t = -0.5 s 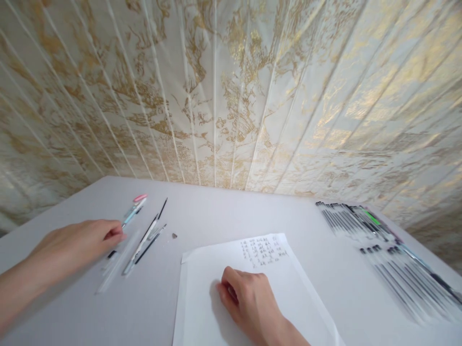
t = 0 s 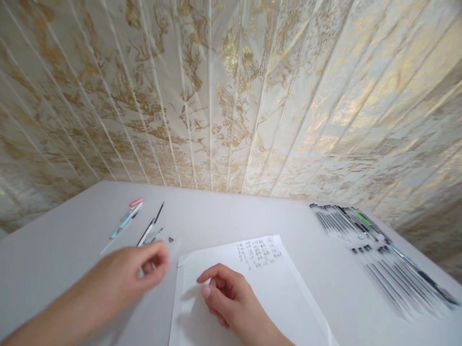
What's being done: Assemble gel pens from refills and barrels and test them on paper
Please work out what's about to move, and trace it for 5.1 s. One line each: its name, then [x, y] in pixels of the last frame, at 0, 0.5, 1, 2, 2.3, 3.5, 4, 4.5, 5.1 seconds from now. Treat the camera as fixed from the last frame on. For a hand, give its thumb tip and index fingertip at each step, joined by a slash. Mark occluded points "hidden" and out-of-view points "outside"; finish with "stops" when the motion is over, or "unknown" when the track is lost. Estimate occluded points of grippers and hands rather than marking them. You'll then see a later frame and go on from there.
translucent pen barrel: hidden [214, 279] [219, 279] [249, 268] [252, 263] [261, 246] [262, 245] [227, 265] [213, 275]
black ink refill: [154, 222] [154, 222] [172, 209] [215, 262] [219, 263] [217, 263] [218, 264] [221, 264] [211, 275]
right hand: [203, 287]/[205, 290] [225, 261]/[231, 268] [237, 252]/[236, 265] [231, 249]/[231, 253] [232, 249]/[236, 264] [285, 227]/[269, 241] [280, 229]/[264, 244] [228, 266]/[219, 263] [222, 277]/[220, 276]

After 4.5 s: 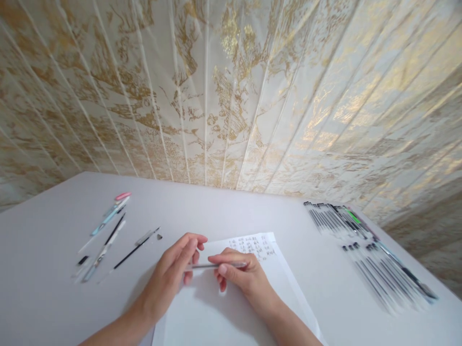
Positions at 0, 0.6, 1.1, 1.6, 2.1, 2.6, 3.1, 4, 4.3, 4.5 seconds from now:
translucent pen barrel: [219, 265] [203, 276] [221, 256] [220, 253] [222, 250] [223, 251] [222, 252] [222, 249] stops
black ink refill: [212, 265] [201, 276] hidden hidden hidden hidden hidden hidden hidden hidden
small black end plug: [82, 259] [82, 259] [82, 259] [138, 247] [187, 236] [190, 238] [191, 242] [190, 239] stops
right hand: [219, 267]/[210, 263] [212, 277]/[210, 277] [223, 259]/[227, 260] [225, 257]/[229, 257] [231, 257]/[232, 259] [234, 256]/[232, 258] [234, 256]/[230, 262] [230, 251]/[229, 259] [232, 250]/[227, 255] [231, 252]/[231, 258]

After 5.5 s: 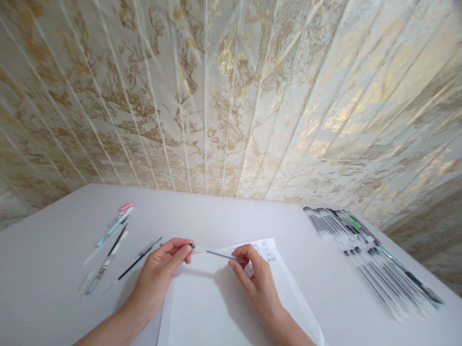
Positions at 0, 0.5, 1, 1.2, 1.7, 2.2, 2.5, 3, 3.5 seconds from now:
translucent pen barrel: [223, 256] [223, 256] [220, 257] [218, 260] [224, 256] [271, 257] [262, 260] stops
small black end plug: [192, 246] [191, 246] [190, 246] [190, 246] [217, 223] [296, 261] [281, 255] [282, 264] [280, 261]
left hand: [189, 246]/[192, 246] [189, 245]/[191, 245] [188, 244]/[189, 251] [188, 244]/[189, 250] [182, 240]/[194, 246] [188, 243]/[188, 260] stops
right hand: [233, 261]/[234, 260] [233, 261]/[234, 269] [231, 264]/[232, 270] [229, 265]/[230, 276] [223, 279]/[228, 281] [248, 255]/[247, 253] [243, 265]/[244, 271] stops

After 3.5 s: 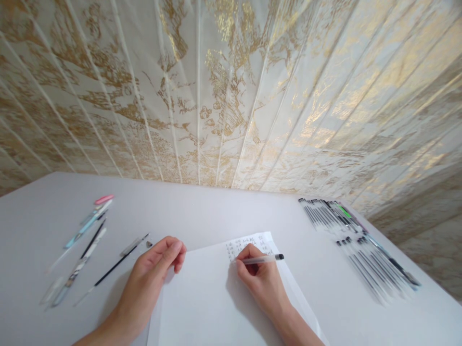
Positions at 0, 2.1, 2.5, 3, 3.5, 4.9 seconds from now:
translucent pen barrel: [258, 259] [263, 266] [261, 274] [247, 270] [244, 258] hidden
small black end plug: [279, 257] [294, 275] [297, 283] [279, 269] [251, 218] hidden
clear pen cap: [51, 291] [105, 269] [207, 260] [215, 270] [238, 293] hidden
left hand: [179, 241]/[181, 261] [104, 281]/[91, 274] [207, 258]/[210, 259] [208, 266]/[207, 274] [226, 299]/[221, 310] [215, 297]/[216, 307]
right hand: [240, 265]/[243, 270] [247, 260]/[239, 260] [244, 272]/[241, 277] [234, 274]/[229, 271] [240, 258]/[238, 276] [192, 328]/[191, 342]

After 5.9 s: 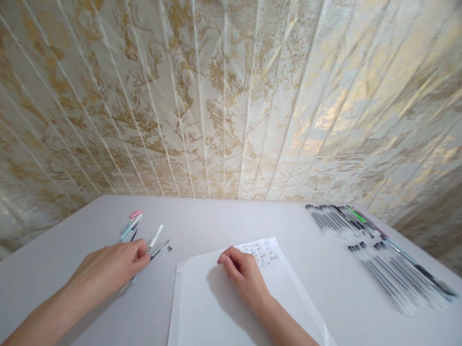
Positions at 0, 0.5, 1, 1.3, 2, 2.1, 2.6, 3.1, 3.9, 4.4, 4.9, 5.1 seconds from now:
white patterned pen barrel: [146, 254] [222, 258] [223, 252] [235, 244] [243, 243] [244, 243] [241, 242] [224, 273] [213, 285] [208, 284] [211, 268] [213, 267]
black ink refill: [154, 256] [154, 256] [147, 262] [173, 273] [189, 266] [189, 266] [186, 265] [188, 231] [196, 239] [196, 255] hidden hidden
left hand: [147, 255]/[137, 267] [204, 267]/[201, 276] [135, 270]/[131, 279] [165, 279]/[165, 287] [182, 276]/[182, 282] [181, 276]/[181, 282] [178, 275]/[178, 279] [193, 242]/[194, 251] [209, 249]/[211, 256] [207, 245]/[212, 242] [169, 248]/[171, 253] [174, 248]/[174, 253]
right hand: [221, 256]/[220, 269] [224, 250]/[228, 258] [233, 241]/[232, 251] [247, 234]/[240, 245] [256, 232]/[248, 245] [257, 232]/[248, 245] [252, 233]/[247, 243] [216, 261]/[221, 276] [205, 275]/[211, 291] [205, 277]/[203, 288] [210, 266]/[209, 266] [213, 264]/[215, 270]

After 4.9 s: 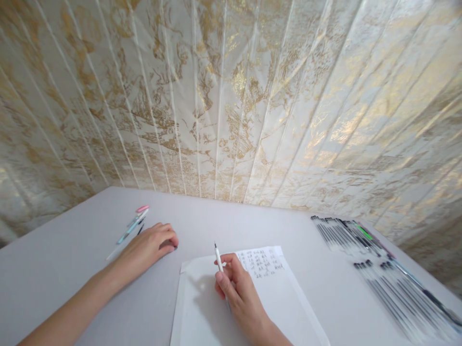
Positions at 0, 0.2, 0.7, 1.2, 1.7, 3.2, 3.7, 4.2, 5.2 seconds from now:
white patterned pen barrel: [222, 274] [223, 273] [226, 266] [226, 265] [227, 265] [264, 246] [274, 272] [274, 279] [271, 276]
small metal pen tip cone: [174, 246] [177, 248] [200, 253] [204, 254] [207, 255] [234, 253] [246, 268] [249, 275] [247, 273]
left hand: [175, 248]/[176, 253] [180, 248]/[180, 253] [199, 252]/[200, 255] [207, 252]/[207, 257] [207, 252]/[207, 254] [233, 252]/[231, 254] [222, 257]/[223, 254] stops
right hand: [218, 270]/[215, 270] [220, 269]/[221, 275] [228, 269]/[218, 267] [229, 270]/[221, 264] [229, 262]/[225, 270] [267, 235]/[263, 250] [252, 270]/[251, 273] [252, 275]/[252, 283] [251, 274]/[253, 283]

